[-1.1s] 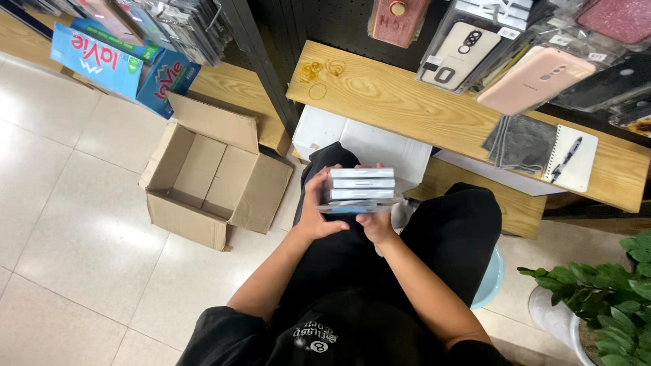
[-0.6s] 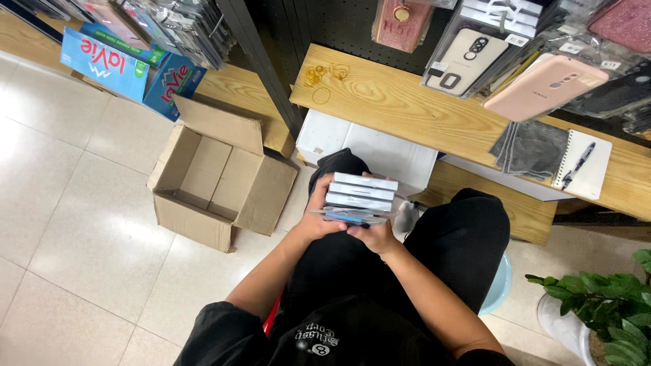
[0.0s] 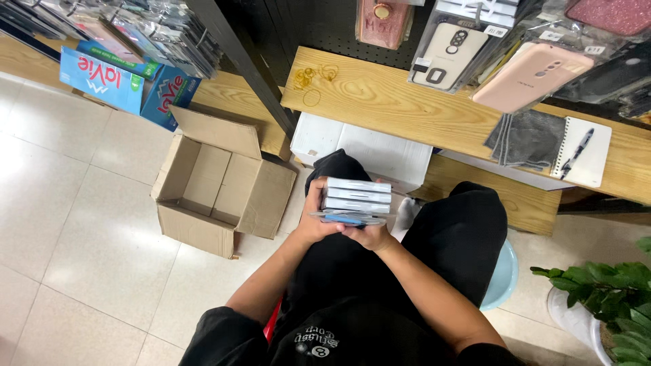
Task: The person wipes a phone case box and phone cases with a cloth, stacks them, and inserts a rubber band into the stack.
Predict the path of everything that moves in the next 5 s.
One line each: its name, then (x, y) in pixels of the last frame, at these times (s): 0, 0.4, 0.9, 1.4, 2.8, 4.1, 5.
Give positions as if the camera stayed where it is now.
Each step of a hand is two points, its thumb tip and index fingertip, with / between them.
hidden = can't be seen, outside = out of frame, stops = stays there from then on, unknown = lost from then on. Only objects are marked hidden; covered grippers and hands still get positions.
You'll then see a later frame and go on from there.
stack of packaged phone cases: (355, 202) (384, 185) (391, 177) (384, 183) (381, 198) (370, 202) (367, 197)
yellow rubber band: (311, 98) (311, 98) (304, 106) (313, 115) hidden hidden hidden
left hand: (345, 229)/(334, 187) (303, 120)/(302, 115) (306, 105)/(295, 104) (312, 124)/(309, 108) (344, 213)/(330, 158) (349, 227)/(327, 138) (360, 209)/(337, 158)
right hand: (342, 225)/(351, 204) (370, 202)/(391, 176) (375, 196)/(397, 175) (376, 201)/(394, 172) (373, 221)/(396, 176) (372, 226)/(397, 178) (360, 221)/(391, 179)

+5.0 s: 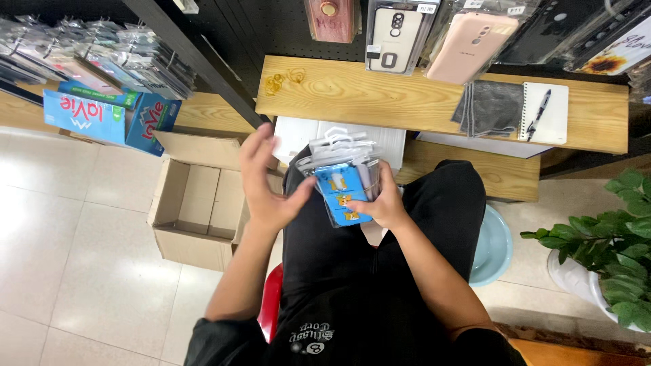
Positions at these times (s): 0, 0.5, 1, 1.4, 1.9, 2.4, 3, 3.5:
stack of packaged phone cases: (344, 183) (331, 178) (316, 169) (315, 166) (312, 166) (307, 166) (337, 154) (366, 103)
left hand: (330, 188)/(301, 144) (341, 205)/(297, 159) (321, 188)/(290, 153) (319, 184)/(290, 149) (271, 168)/(290, 138) (274, 131)/(291, 124) (334, 159)/(314, 133) (363, 100)/(345, 84)
right hand: (340, 207)/(363, 163) (332, 210)/(340, 150) (322, 189)/(335, 152) (324, 187)/(335, 153) (332, 166)/(327, 173) (315, 172)/(329, 139) (347, 153)/(362, 136) (507, 129)/(518, 124)

